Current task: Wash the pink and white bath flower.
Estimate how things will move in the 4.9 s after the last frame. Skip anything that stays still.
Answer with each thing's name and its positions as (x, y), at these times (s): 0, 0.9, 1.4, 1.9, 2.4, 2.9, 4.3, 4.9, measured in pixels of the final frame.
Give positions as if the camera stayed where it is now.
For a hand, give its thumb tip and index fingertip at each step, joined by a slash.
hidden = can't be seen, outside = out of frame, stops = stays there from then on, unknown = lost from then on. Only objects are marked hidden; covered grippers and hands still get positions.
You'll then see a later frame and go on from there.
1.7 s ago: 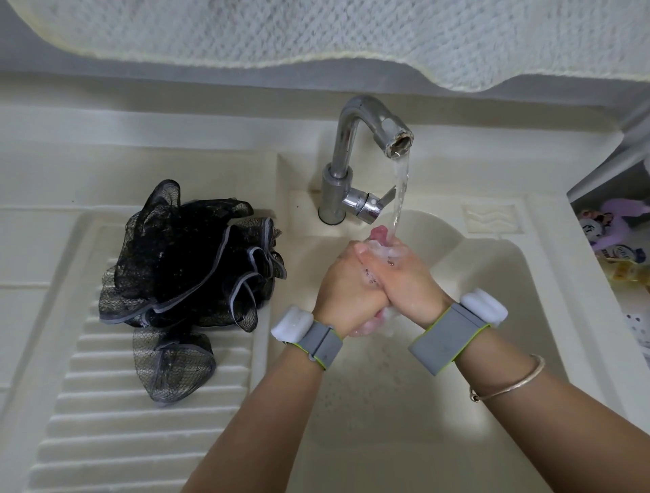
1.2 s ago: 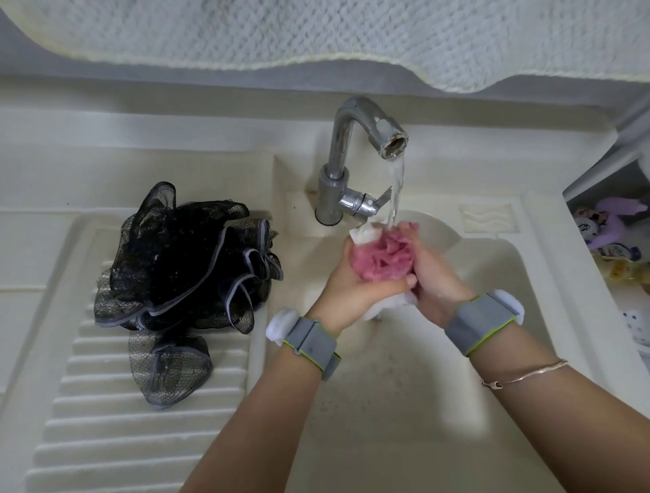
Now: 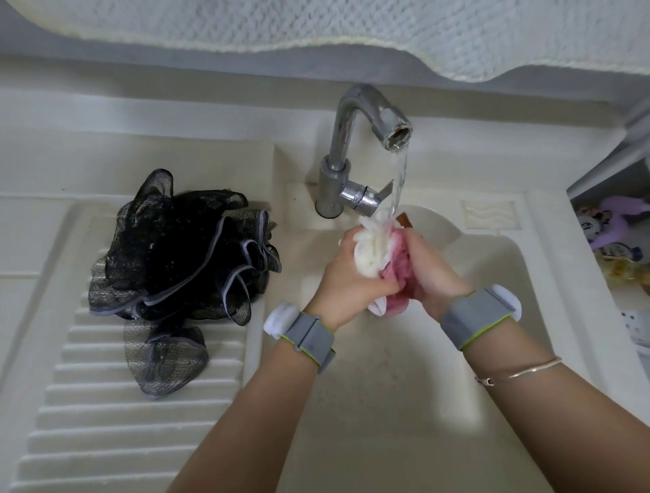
pink and white bath flower: (385, 260) (385, 264) (397, 263) (385, 254) (381, 254) (389, 237) (381, 256) (375, 242)
left hand: (405, 282)/(382, 233) (403, 276)/(394, 268) (400, 276)/(400, 274) (398, 250)/(397, 249) (413, 276)/(369, 227) (387, 250)/(381, 232) (389, 251)/(385, 229) (399, 264)/(369, 226)
right hand: (388, 230)/(374, 248) (398, 226)/(383, 236) (373, 239)/(375, 202) (367, 212)/(365, 233) (384, 198)/(362, 219) (369, 205)/(363, 215) (376, 204)/(361, 219) (369, 223)/(373, 202)

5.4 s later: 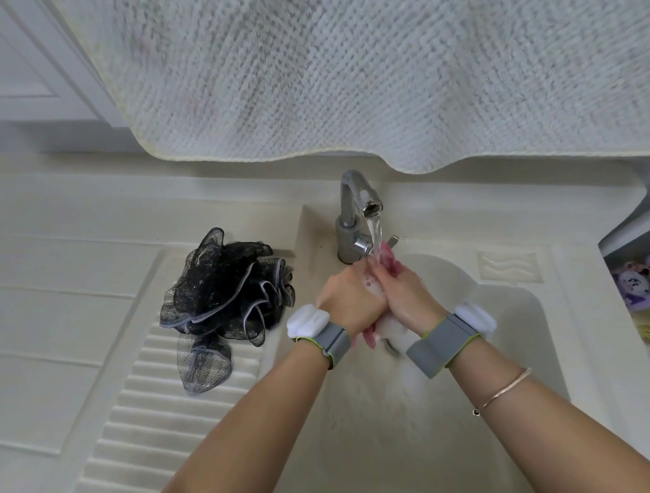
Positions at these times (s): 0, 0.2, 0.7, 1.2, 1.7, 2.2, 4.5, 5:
pink and white bath flower: (378, 295) (379, 294) (370, 285) (372, 294) (378, 291) (375, 303) (377, 312) (372, 320)
left hand: (380, 277)/(379, 271) (385, 301)/(381, 279) (396, 297)/(380, 278) (370, 265)/(342, 241) (396, 291)/(376, 246) (401, 326)/(365, 267) (375, 307)/(371, 297) (373, 305)/(374, 311)
right hand: (370, 254)/(362, 259) (374, 257)/(364, 270) (380, 248)/(371, 266) (373, 286)/(367, 267) (363, 271)/(363, 252) (386, 269)/(376, 288) (372, 265)/(368, 283) (380, 263)/(378, 279)

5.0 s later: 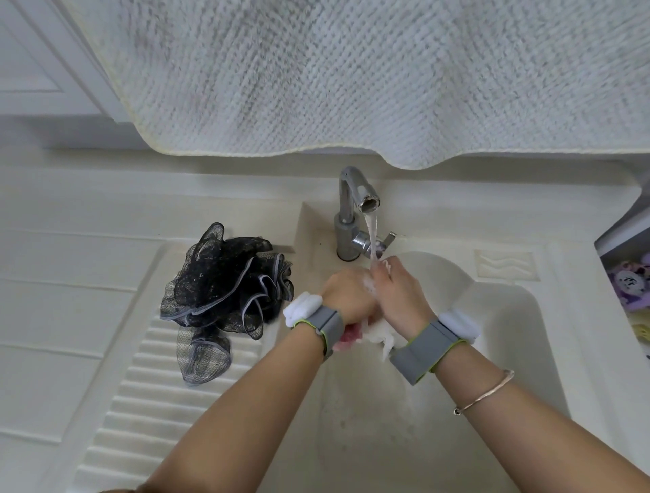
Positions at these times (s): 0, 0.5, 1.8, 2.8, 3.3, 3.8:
pink and white bath flower: (369, 315) (372, 281) (395, 289) (391, 282) (398, 278) (362, 268)
left hand: (370, 301)/(371, 306) (380, 296)/(361, 268) (358, 252)/(370, 261) (365, 278)/(359, 259) (384, 278)/(377, 253) (356, 259)/(362, 260)
right hand: (378, 260)/(376, 275) (403, 250)/(389, 253) (418, 274)/(407, 284) (413, 277)/(401, 278) (386, 261)/(380, 259) (358, 259)/(367, 246)

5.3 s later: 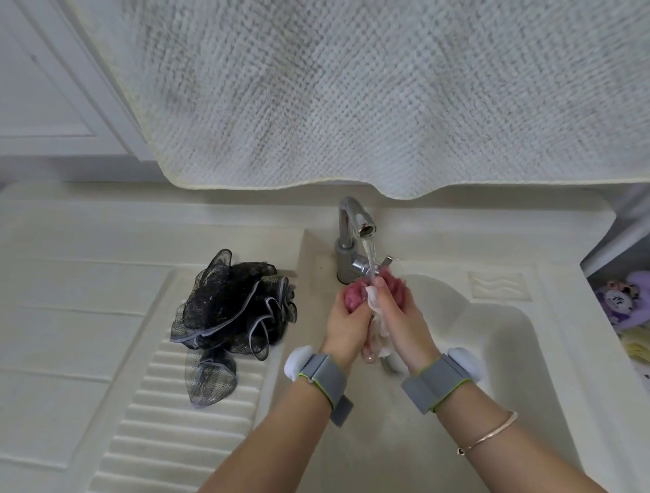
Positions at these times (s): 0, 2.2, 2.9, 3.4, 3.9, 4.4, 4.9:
left hand: (379, 290)/(372, 290) (385, 315)/(379, 289) (404, 326)/(382, 293) (398, 313)/(394, 311) (396, 305)/(388, 296) (376, 300)/(378, 306) (400, 334)/(377, 275)
right hand: (369, 276)/(371, 283) (348, 291)/(362, 278) (395, 275)/(388, 287) (367, 280)/(373, 261) (363, 272)/(360, 289) (374, 276)/(374, 298) (392, 277)/(383, 288)

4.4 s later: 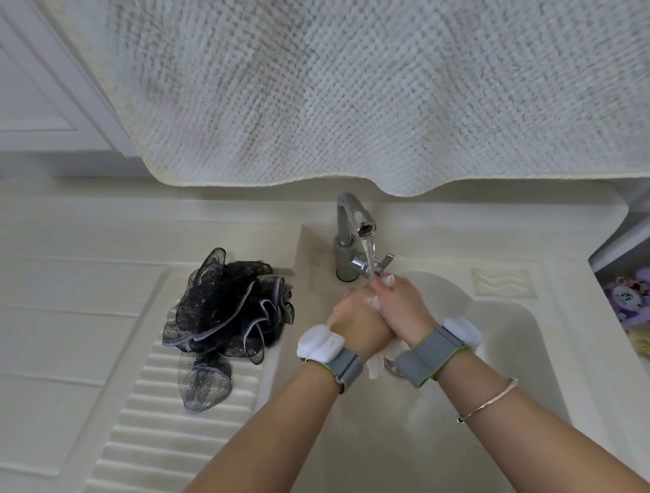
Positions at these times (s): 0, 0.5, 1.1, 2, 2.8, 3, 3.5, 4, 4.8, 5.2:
pink and white bath flower: (376, 307) (384, 300) (375, 306) (378, 306) (377, 307) (377, 307) (373, 311) (377, 296) (375, 300) (376, 293)
left hand: (376, 300)/(378, 306) (401, 337)/(377, 274) (393, 304)/(387, 292) (400, 338)/(378, 293) (370, 309)/(372, 306) (381, 310)/(376, 300) (386, 345)/(362, 283) (384, 303)/(377, 289) (405, 345)/(375, 279) (387, 305)/(386, 288)
right hand: (374, 275)/(374, 298) (393, 275)/(383, 287) (343, 286)/(352, 286) (393, 269)/(388, 283) (371, 271)/(372, 292) (378, 278)/(373, 298) (375, 282)/(369, 290) (360, 274)/(359, 276) (383, 260)/(360, 271) (348, 283)/(361, 274)

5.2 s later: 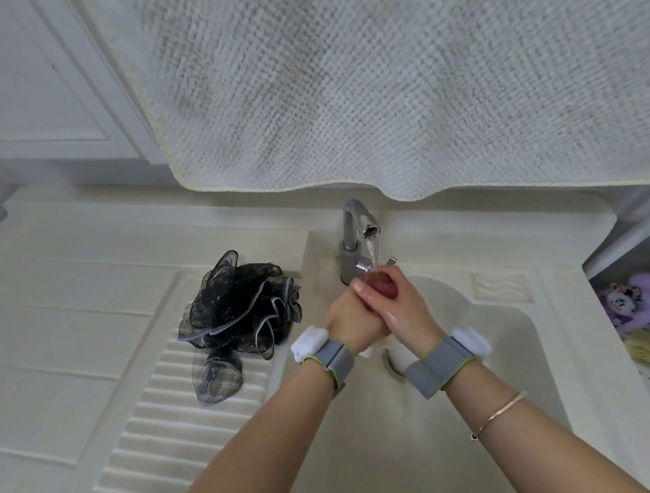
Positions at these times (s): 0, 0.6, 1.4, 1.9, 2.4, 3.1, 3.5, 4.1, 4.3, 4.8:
pink and white bath flower: (380, 292) (383, 309) (382, 309) (384, 309) (382, 313) (375, 300) (383, 303) (382, 304) (387, 317) (388, 315)
left hand: (390, 304)/(389, 289) (392, 329)/(379, 294) (369, 292)/(363, 294) (359, 293)/(363, 298) (361, 302)/(365, 299) (349, 286)/(357, 279) (344, 281)/(327, 259) (376, 316)/(365, 294) (371, 329)/(362, 297) (380, 318)/(378, 294)
right hand: (354, 282)/(366, 275) (378, 274)/(377, 292) (399, 293)/(393, 298) (411, 308)/(398, 290) (408, 309)/(398, 300) (376, 299)/(376, 288) (397, 300)/(397, 288) (384, 296)/(383, 290) (387, 296)/(400, 256) (381, 340)/(380, 332)

